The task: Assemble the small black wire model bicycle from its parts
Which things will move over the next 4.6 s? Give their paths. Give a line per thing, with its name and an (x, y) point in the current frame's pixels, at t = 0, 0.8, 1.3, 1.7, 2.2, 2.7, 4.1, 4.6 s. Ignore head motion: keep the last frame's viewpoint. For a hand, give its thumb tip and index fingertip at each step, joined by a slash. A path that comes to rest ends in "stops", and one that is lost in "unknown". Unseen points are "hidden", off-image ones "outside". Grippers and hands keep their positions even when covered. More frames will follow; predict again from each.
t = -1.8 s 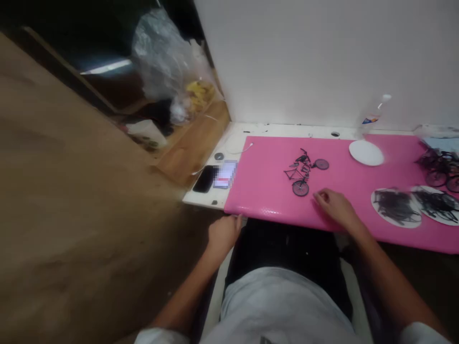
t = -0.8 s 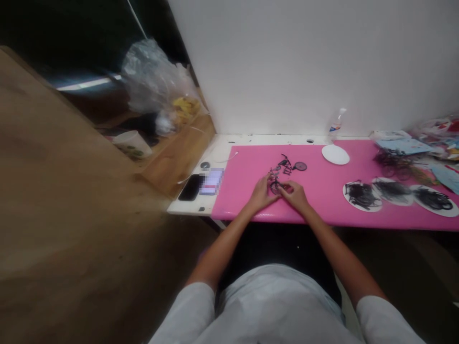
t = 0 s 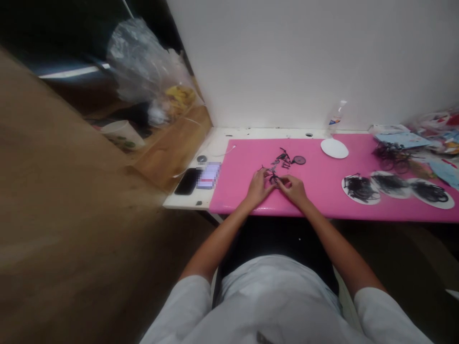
left hand: (276, 185)/(270, 171) (273, 179)/(271, 174) (265, 172)/(265, 167) (264, 173)/(264, 167) (266, 174)/(265, 168) (269, 176)/(268, 169) (279, 189)/(275, 169) (280, 190)/(274, 169)
right hand: (277, 181)/(278, 181) (276, 182)/(276, 181) (271, 191)/(272, 181) (272, 190)/(272, 181) (275, 185)/(272, 182) (275, 185)/(273, 184) (278, 181)/(275, 181) (278, 182)/(275, 180)

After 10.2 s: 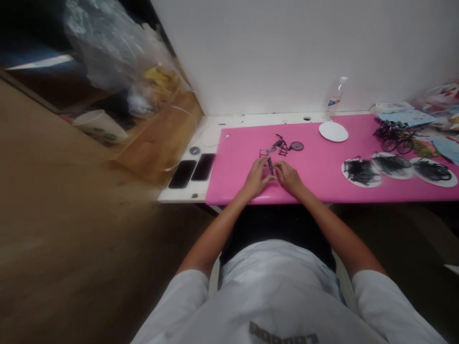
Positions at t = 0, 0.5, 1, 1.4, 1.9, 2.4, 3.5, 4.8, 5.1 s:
black wire bicycle frame: (265, 156) (263, 155) (263, 156) (264, 157) (267, 157) (267, 157) (267, 158) (272, 184) (275, 184)
left hand: (275, 176)/(270, 156) (277, 177)/(270, 157) (277, 178)/(265, 156) (277, 177)/(265, 155) (277, 177)/(266, 156) (277, 177)/(269, 158) (276, 176)/(270, 158) (274, 170)/(274, 163) (277, 172)/(276, 164)

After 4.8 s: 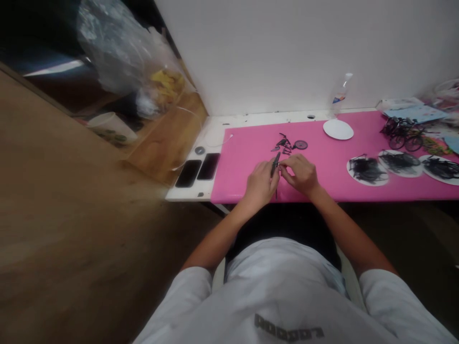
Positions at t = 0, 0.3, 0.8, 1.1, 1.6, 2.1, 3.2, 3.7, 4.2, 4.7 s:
black wire bicycle frame: (276, 183) (279, 183) (281, 188) (280, 188) (272, 187) (276, 181) (273, 178) (272, 181) (268, 166) (268, 168)
left hand: (278, 169)/(278, 162) (281, 171)/(280, 163) (281, 170)/(282, 173) (280, 169)/(282, 171) (275, 168)/(276, 173) (280, 177)/(286, 167) (276, 172)/(276, 164) (275, 169)/(275, 164) stops

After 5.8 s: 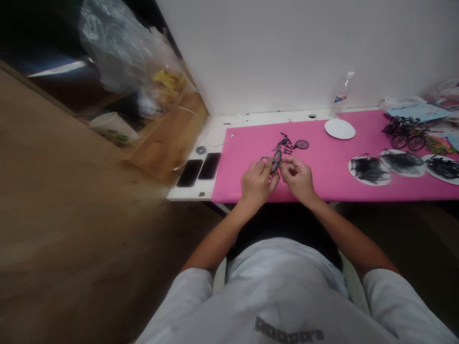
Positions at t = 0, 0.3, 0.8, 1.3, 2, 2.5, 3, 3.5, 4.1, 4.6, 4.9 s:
black wire bicycle frame: (269, 165) (276, 180) (280, 186) (281, 190) (280, 186) (281, 182) (278, 176) (263, 163) stops
black spoked model wheel: (276, 161) (276, 162) (278, 163) (277, 165) (277, 164) (275, 163) (275, 162) (252, 153) stops
left hand: (274, 169)/(274, 159) (276, 169)/(275, 162) (278, 172)/(279, 163) (280, 174)/(280, 175) (279, 173)/(279, 173) (278, 171)/(279, 169) (277, 168)/(277, 165) (256, 153)/(257, 158) stops
right hand: (277, 163)/(278, 164) (281, 166)/(279, 165) (282, 166)/(279, 164) (282, 168)/(281, 166) (281, 167)/(280, 165) (280, 166)/(278, 164) (280, 163)/(279, 163) (299, 151)/(298, 151) (290, 167)/(290, 158) stops

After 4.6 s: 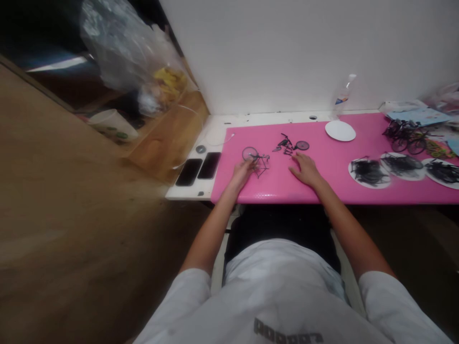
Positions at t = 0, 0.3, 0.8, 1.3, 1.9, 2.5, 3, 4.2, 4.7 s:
small black bicycle fork: (295, 148) (295, 148) (292, 150) (293, 155) (295, 154) (287, 161) (282, 163) (263, 173) (265, 174)
right hand: (291, 167)/(292, 157) (290, 168)/(293, 157) (294, 157)/(292, 147) (296, 157)/(293, 157) (298, 153)/(294, 151) (289, 160)/(287, 159) (288, 164)/(284, 165) (271, 171)/(269, 171) (270, 172)/(269, 169)

